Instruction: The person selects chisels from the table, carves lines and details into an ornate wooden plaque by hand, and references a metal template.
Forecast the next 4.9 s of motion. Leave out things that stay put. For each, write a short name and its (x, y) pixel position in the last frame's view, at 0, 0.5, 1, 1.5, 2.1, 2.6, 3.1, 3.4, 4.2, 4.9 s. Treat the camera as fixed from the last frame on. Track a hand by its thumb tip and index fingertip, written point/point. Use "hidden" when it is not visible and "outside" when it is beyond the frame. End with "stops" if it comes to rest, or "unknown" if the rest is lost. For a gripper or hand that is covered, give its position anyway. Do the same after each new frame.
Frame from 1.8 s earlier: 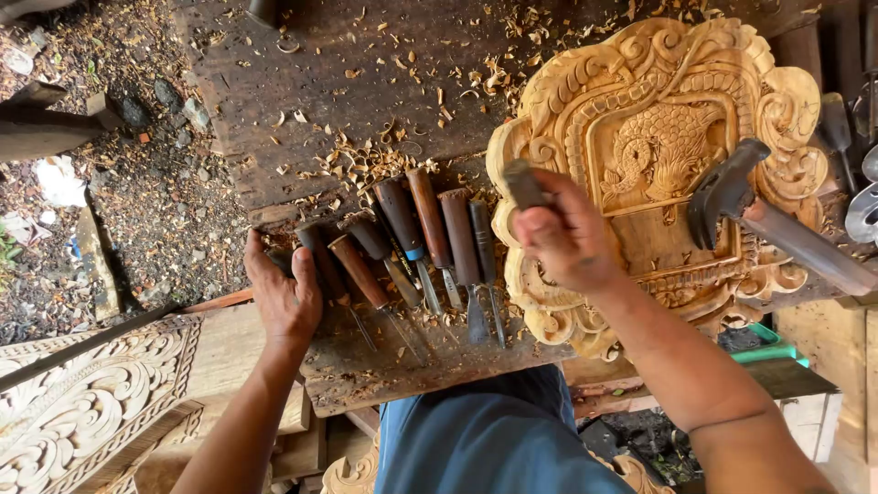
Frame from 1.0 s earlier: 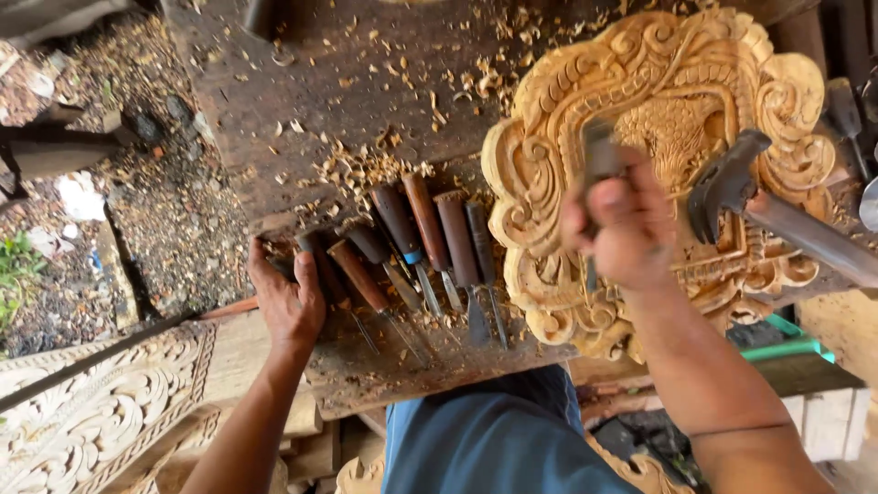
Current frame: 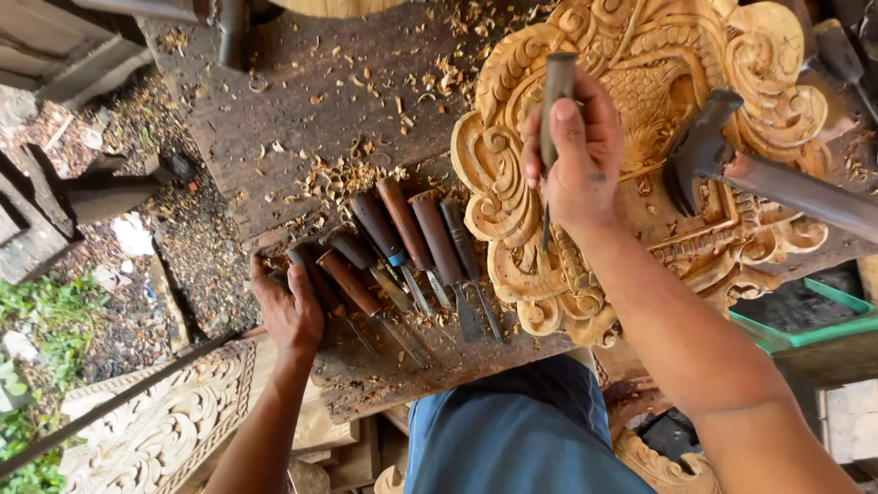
chisel with olive-brown wooden handle: (554, 134) (537, 123) (548, 126) (564, 142) (560, 156) (572, 173) (518, 202) (514, 189) (471, 210) (671, 277)
left hand: (294, 265)/(248, 257) (293, 266)/(249, 257) (291, 265)/(246, 255) (292, 265)/(249, 255) (297, 266)/(242, 258) (301, 264)/(247, 254) (301, 262)/(250, 249) (302, 266)/(251, 255) (297, 265)/(246, 257) (270, 275)/(244, 265)
right hand: (567, 108)/(548, 75) (544, 103)/(528, 67) (553, 111)/(548, 68) (565, 137)/(579, 84) (557, 164)/(573, 108) (557, 197)/(588, 139) (503, 224)/(500, 168) (504, 217)/(518, 152) (474, 232)/(473, 179) (653, 293)/(679, 230)

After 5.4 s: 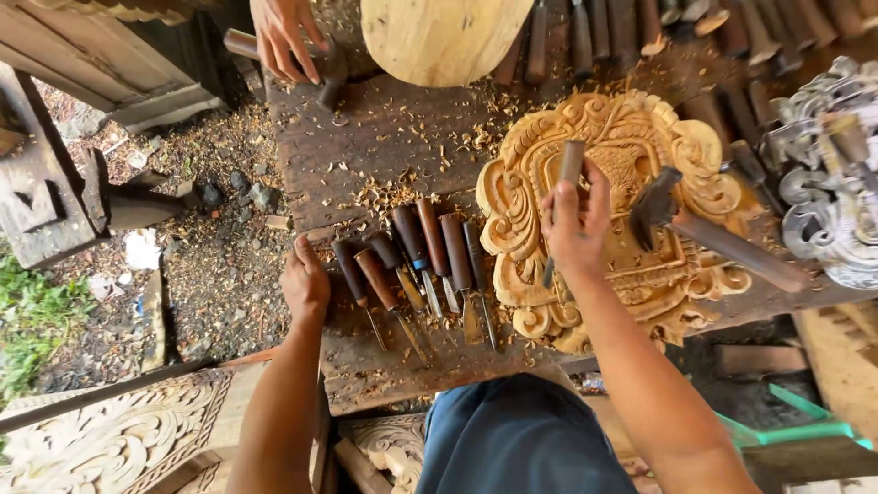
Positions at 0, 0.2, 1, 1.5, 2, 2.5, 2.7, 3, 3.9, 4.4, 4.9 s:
chisel with olive-brown wooden handle: (565, 189) (550, 178) (555, 172) (550, 173) (544, 172) (542, 182) (521, 202) (541, 191) (542, 192) (589, 188) (649, 309)
right hand: (560, 183)/(573, 160) (547, 181)/(560, 150) (552, 187)/(562, 151) (550, 181)/(557, 148) (543, 186)/(549, 154) (540, 196)/(547, 167) (523, 209)/(522, 181) (535, 211)/(548, 174) (542, 199)/(540, 180) (594, 191)/(589, 177) (648, 321)/(644, 303)

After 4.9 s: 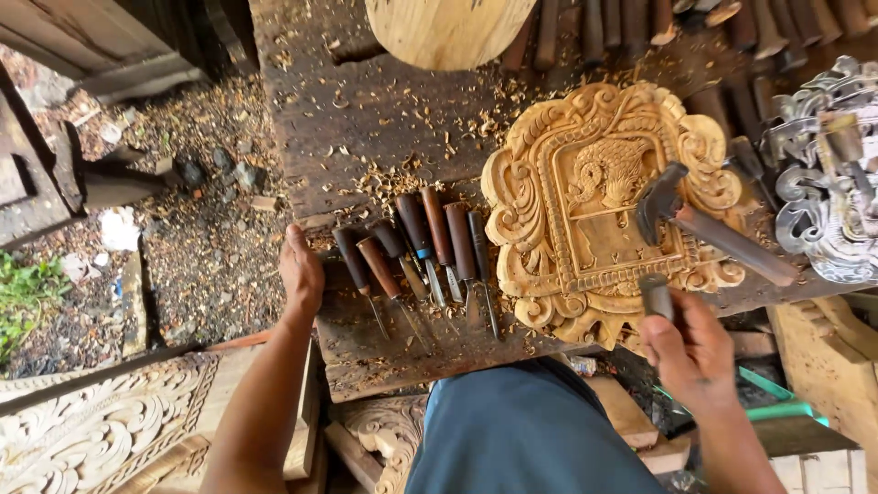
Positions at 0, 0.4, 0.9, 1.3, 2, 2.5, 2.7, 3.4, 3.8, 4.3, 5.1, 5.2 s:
chisel with olive-brown wooden handle: (658, 305) (689, 306) (707, 281) (571, 185) (542, 159) (493, 169) (568, 166) (626, 338) (611, 337) (602, 352) (591, 366) (580, 372)
left hand: (288, 223)/(298, 227) (283, 247)/(299, 242) (335, 383)/(326, 376) (336, 378)/(322, 372) (315, 332)/(318, 332) (319, 333)/(322, 330) (316, 344)/(309, 332) (604, 344)/(614, 312) (600, 339)/(605, 296) (597, 342)/(603, 306) (595, 352)/(594, 324) (595, 359)/(591, 331)
right hand: (656, 318)/(653, 298) (682, 318)/(683, 292) (710, 279)/(698, 255) (571, 179)/(564, 172) (541, 150)/(544, 129) (494, 175)/(482, 154) (572, 161)/(555, 145) (638, 351)/(623, 330) (635, 353)/(608, 334) (625, 373)/(603, 350) (606, 385)/(589, 363) (598, 386)/(583, 363)

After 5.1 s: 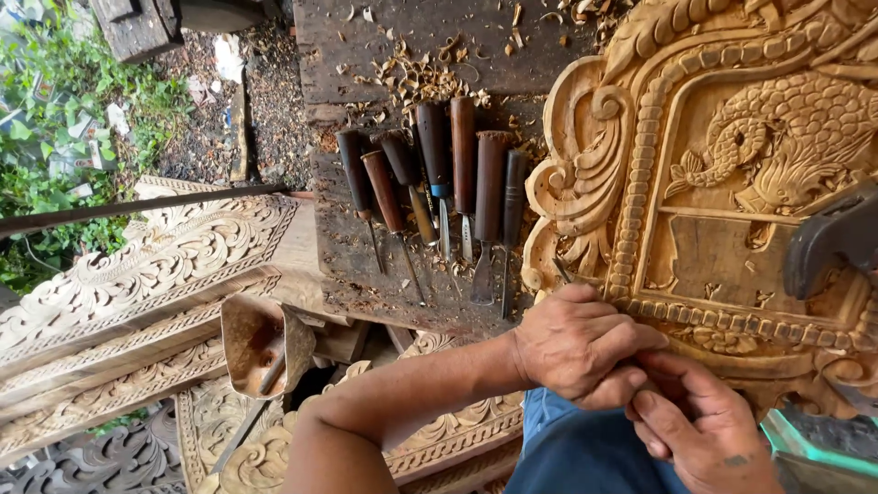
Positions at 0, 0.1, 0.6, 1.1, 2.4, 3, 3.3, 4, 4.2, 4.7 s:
chisel with olive-brown wooden handle: (631, 377) (612, 381) (574, 381) (590, 377) (676, 130) (666, 102) (622, 95) (600, 92) (570, 100) (622, 99)
left hand: (638, 375)/(653, 337) (634, 384)/(646, 342) (602, 395)/(619, 358) (595, 404)/(629, 366) (323, 259)/(293, 214) (337, 254)/(309, 211) stops
right hand: (645, 398)/(634, 362) (634, 399)/(626, 361) (578, 394)/(581, 363) (589, 399)/(595, 370) (688, 158)/(711, 82) (681, 121)/(687, 50) (635, 112)/(628, 48) (609, 102)/(603, 40) (581, 118)/(569, 54) (626, 113)/(622, 52)

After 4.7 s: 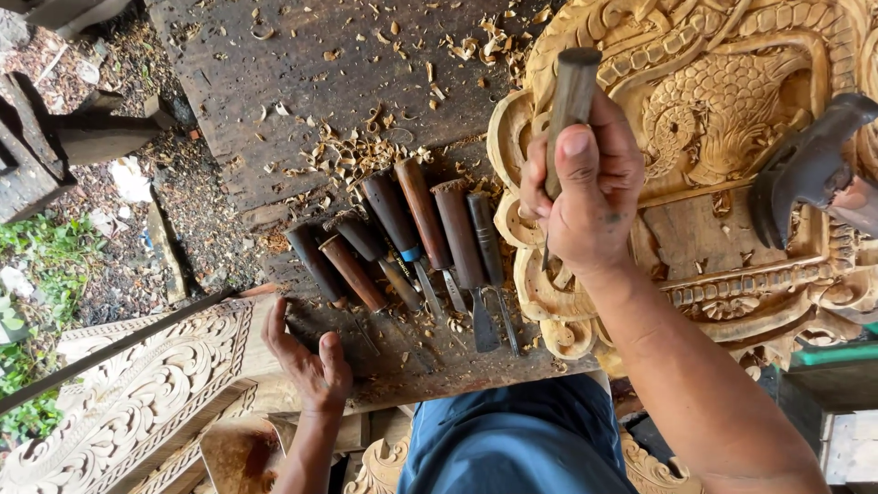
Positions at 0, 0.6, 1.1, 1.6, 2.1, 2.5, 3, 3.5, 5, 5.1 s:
chisel with olive-brown wooden handle: (565, 134) (618, 145) (627, 152) (607, 154) (563, 145) (530, 153) (579, 199) (737, 348) (582, 112) (583, 110)
left hand: (326, 335)/(280, 301) (328, 335)/(282, 302) (327, 337)/(283, 303) (326, 336)/(282, 303) (327, 335)/(282, 301) (330, 331)/(283, 299) (322, 328)/(278, 299) (314, 325)/(285, 299) (310, 285)/(305, 281) (312, 285)/(307, 282)
right hand: (573, 146)/(553, 96) (613, 165)/(629, 106) (613, 174)/(630, 118) (587, 175)/(613, 118) (567, 145)/(544, 104) (537, 162)/(506, 128) (596, 227)/(536, 184) (756, 390)/(725, 331) (568, 126)/(599, 76) (570, 122)/(605, 69)

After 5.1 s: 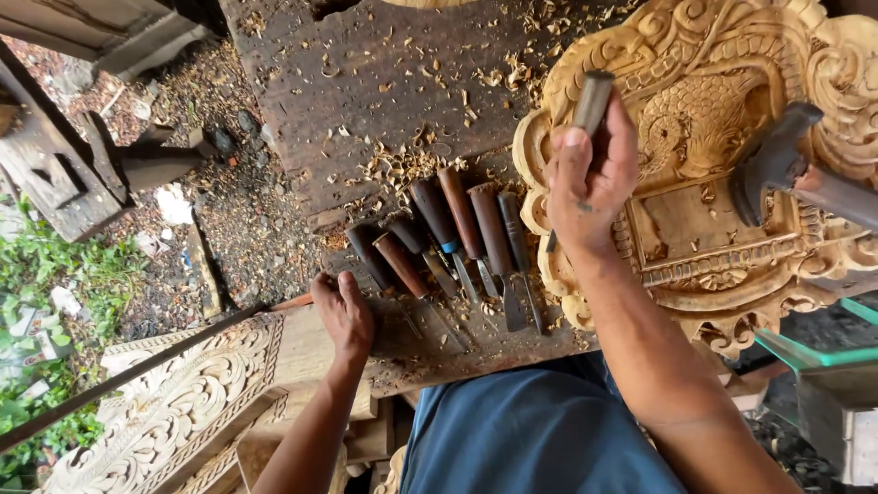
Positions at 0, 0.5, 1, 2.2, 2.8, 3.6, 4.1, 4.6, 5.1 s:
chisel with olive-brown wooden handle: (582, 130) (569, 137) (523, 141) (575, 223) outside outside stops
left hand: (345, 275)/(335, 277) (349, 277)/(329, 273) (349, 273)/(332, 272) (335, 270)/(331, 264) (337, 299)/(323, 287) (466, 290)/(451, 280) (463, 343)/(450, 333) (498, 352)/(489, 344) (431, 298)/(426, 287)
right hand: (572, 135)/(598, 97) (583, 153)/(607, 119) (558, 176)/(570, 136) (641, 269)/(645, 227) (733, 330)/(756, 267) (695, 402)/(661, 364) outside outside (811, 229)/(814, 214)

